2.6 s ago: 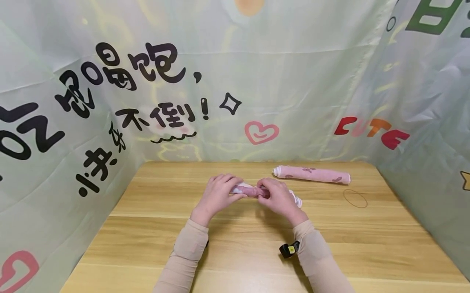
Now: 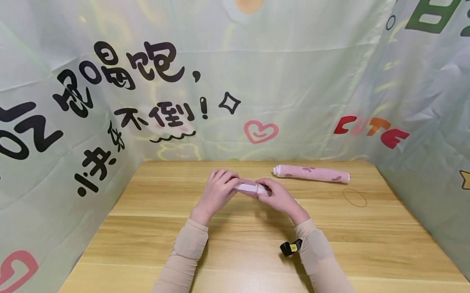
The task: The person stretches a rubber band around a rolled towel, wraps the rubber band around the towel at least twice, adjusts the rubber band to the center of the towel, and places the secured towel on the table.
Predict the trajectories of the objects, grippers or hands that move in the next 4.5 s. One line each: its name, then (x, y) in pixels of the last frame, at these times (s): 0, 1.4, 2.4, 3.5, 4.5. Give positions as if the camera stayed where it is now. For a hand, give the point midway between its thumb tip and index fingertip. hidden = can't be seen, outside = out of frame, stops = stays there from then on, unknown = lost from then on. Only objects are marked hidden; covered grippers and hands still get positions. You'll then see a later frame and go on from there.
right hand: (259, 190) (258, 189) (269, 197) (259, 197) (261, 191)

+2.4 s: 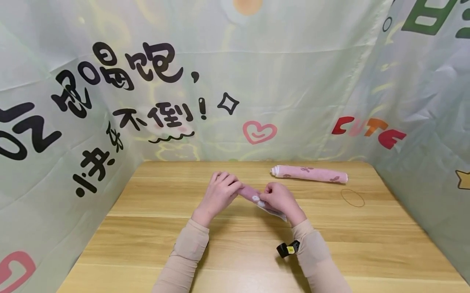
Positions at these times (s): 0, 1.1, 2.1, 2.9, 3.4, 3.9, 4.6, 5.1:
right hand: (267, 197) (258, 197) (260, 191) (256, 190) (257, 197) (266, 195) (260, 192) (260, 195)

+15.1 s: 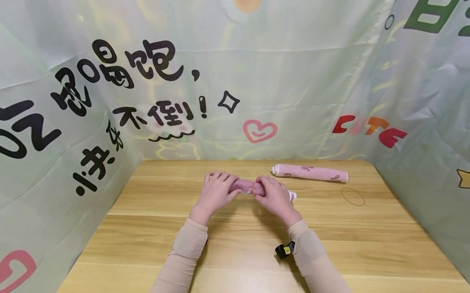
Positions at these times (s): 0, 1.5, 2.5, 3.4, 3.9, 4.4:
left hand: (243, 186) (246, 184) (244, 184) (249, 191) (251, 193) (246, 189)

